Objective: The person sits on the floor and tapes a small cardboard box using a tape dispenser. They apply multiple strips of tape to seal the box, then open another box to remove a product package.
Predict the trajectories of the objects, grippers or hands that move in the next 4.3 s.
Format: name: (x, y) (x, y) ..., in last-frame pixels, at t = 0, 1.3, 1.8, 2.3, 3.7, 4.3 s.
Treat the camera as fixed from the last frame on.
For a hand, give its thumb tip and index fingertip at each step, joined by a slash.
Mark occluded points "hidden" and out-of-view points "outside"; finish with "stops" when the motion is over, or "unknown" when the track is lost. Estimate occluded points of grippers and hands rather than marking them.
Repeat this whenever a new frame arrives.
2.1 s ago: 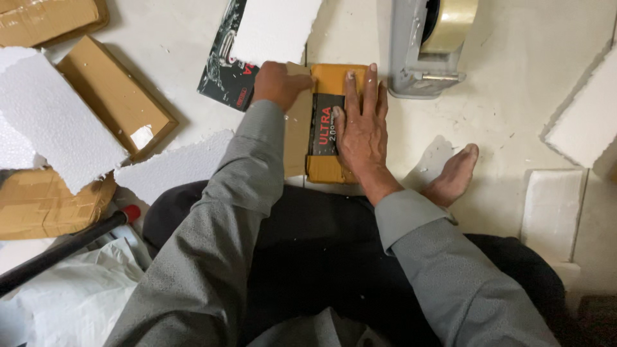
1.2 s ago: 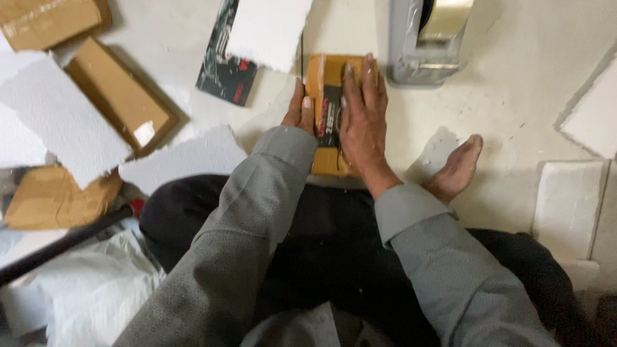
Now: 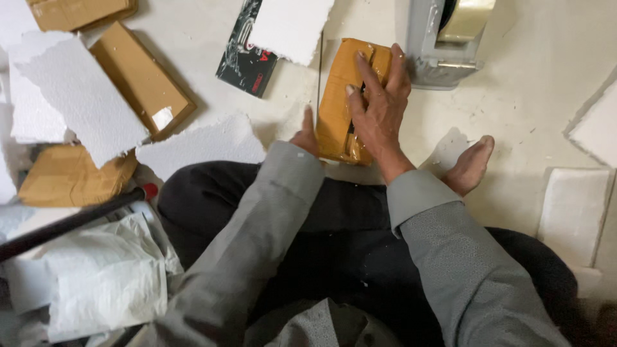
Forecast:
small brown cardboard box: (357, 101) (357, 100) (350, 102) (350, 100) (327, 124) (336, 122)
left hand: (327, 161)/(309, 109) (329, 159)/(349, 79) (340, 171)/(338, 86) (351, 171)/(336, 96) (323, 162)/(313, 76) (344, 163)/(336, 89)
right hand: (352, 92)/(359, 58) (362, 107)/(389, 77) (358, 121)/(388, 86) (357, 128)/(386, 90) (345, 161)/(337, 89) (344, 158)/(348, 96)

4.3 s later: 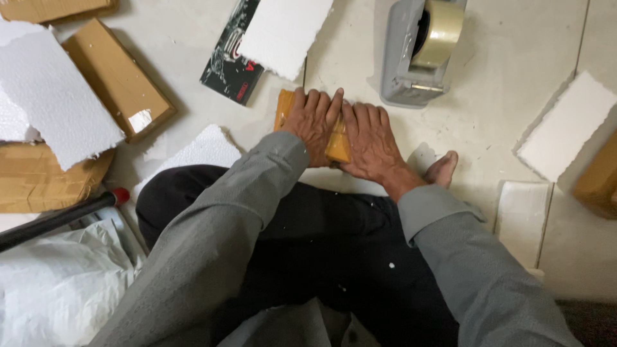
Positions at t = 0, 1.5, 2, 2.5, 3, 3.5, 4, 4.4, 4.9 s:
small brown cardboard box: (331, 130) (341, 129) (339, 128) (339, 126) (345, 126) (347, 126) (346, 125) (353, 127) (364, 120)
gray tape dispenser: (424, 44) (424, 44) (424, 44) (424, 44) (424, 44) (424, 44) (424, 44) (437, 53) (463, 53)
left hand: (336, 170)/(332, 98) (353, 170)/(363, 103) (349, 167)/(391, 109) (355, 163)/(395, 110) (360, 166)/(399, 118) (360, 163)/(401, 109) (362, 163)/(394, 102) (361, 167)/(401, 103) (370, 162)/(414, 98)
right hand: (336, 165)/(344, 106) (360, 172)/(382, 107) (386, 139)/(397, 124) (384, 129)/(402, 105) (457, 94)/(461, 95) (422, 66)/(424, 81) (425, 67)/(436, 76) (439, 102)/(433, 116) (448, 127)/(453, 129)

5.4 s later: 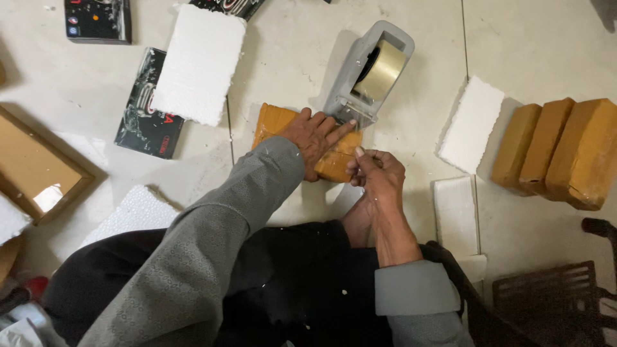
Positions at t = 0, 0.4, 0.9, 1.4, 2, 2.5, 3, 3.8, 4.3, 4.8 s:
left hand: (311, 180)/(351, 120) (311, 181)/(352, 120) (310, 179)/(352, 117) (315, 177)/(352, 118) (310, 175)/(351, 116) (307, 179)/(348, 120) (313, 177)/(351, 117) (315, 178)/(355, 117) (326, 186)/(359, 117) (328, 180)/(368, 123)
right hand: (360, 149)/(362, 154) (360, 149)/(363, 156) (364, 145)/(366, 148) (369, 136)/(392, 136) (349, 162)/(367, 156) (345, 164)/(372, 155) (353, 161)/(378, 154) (344, 162)/(350, 160) (344, 167)/(351, 164) (340, 168)/(338, 169)

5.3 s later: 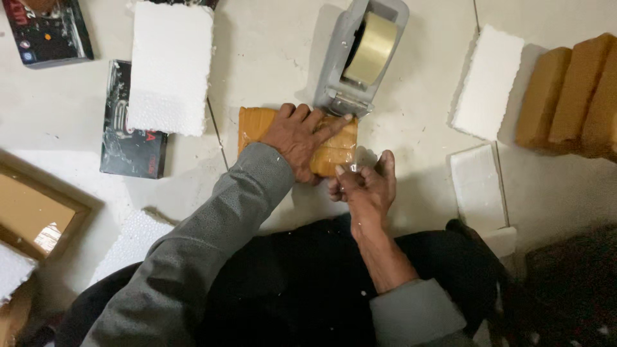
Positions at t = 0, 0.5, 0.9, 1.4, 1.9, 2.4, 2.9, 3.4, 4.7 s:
small brown cardboard box: (298, 142) (301, 148) (287, 146) (238, 163) (227, 164) (226, 163) (226, 162) (229, 159) (233, 161)
strip of clear tape: (347, 145) (351, 147) (343, 144) (285, 141) (275, 132) (278, 132) (277, 135) (279, 135) (278, 142)
left hand: (319, 185)/(347, 113) (323, 189)/(356, 118) (312, 191)/(337, 114) (278, 198)/(265, 109) (272, 200)/(241, 111) (271, 196)/(258, 111) (272, 197)/(264, 115) (274, 196)/(260, 112) (271, 179)/(248, 114)
right hand: (341, 168)/(350, 165) (349, 173)/(372, 152) (342, 169)/(349, 168) (298, 167)/(308, 156) (289, 155)/(300, 136) (284, 151)/(299, 133) (283, 152)/(301, 134) (286, 156)/(305, 139) (267, 204)/(280, 178)

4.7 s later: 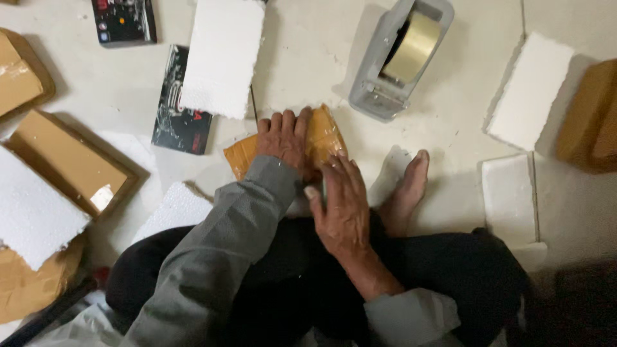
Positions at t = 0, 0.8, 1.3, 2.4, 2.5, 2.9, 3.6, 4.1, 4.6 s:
left hand: (316, 170)/(302, 105) (307, 175)/(301, 107) (316, 182)/(299, 111) (315, 183)/(311, 106) (314, 183)/(310, 105) (312, 179)/(304, 107) (316, 176)/(296, 107) (310, 160)/(296, 103) (309, 194)/(305, 122)
right hand: (313, 191)/(328, 167) (304, 167)/(320, 119) (326, 132)/(327, 108) (343, 152)/(348, 130) (333, 169)/(346, 142) (333, 170)/(341, 132) (327, 171)/(352, 151) (310, 150)/(324, 107) (307, 140)/(316, 120)

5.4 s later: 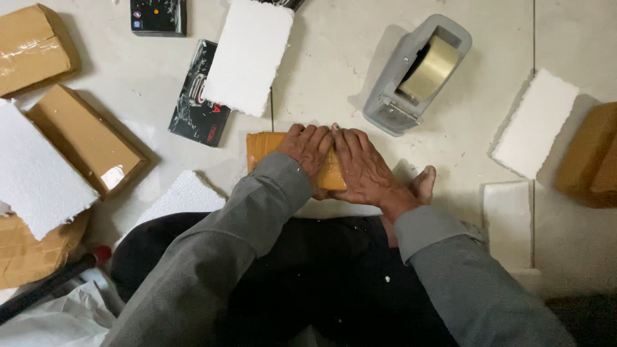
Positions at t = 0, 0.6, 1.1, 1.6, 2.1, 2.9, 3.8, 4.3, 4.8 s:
small brown cardboard box: (305, 161) (302, 156) (307, 158) (315, 159) (317, 153) (333, 146) (358, 146) (378, 142) (367, 150)
gray tape dispenser: (418, 74) (418, 74) (418, 74) (418, 74) (418, 74) (418, 74) (452, 73) (485, 63) (485, 63)
strip of clear tape: hidden hidden hidden hidden hidden hidden (424, 105) (432, 120) (416, 149)
left hand: (323, 200)/(328, 131) (348, 144)/(269, 134) (311, 172)/(348, 132) (348, 195)/(369, 142) (347, 186)/(371, 145) (359, 181)/(382, 127) (393, 174)/(413, 119) (410, 159)/(431, 126) (378, 187)/(420, 137)
right hand: (329, 195)/(337, 127) (317, 199)/(332, 167) (361, 178)/(379, 158) (362, 156)/(370, 144) (368, 153)/(371, 143) (425, 100)/(421, 119) (441, 90)/(434, 98) (428, 127)/(423, 126) (414, 167)/(416, 165)

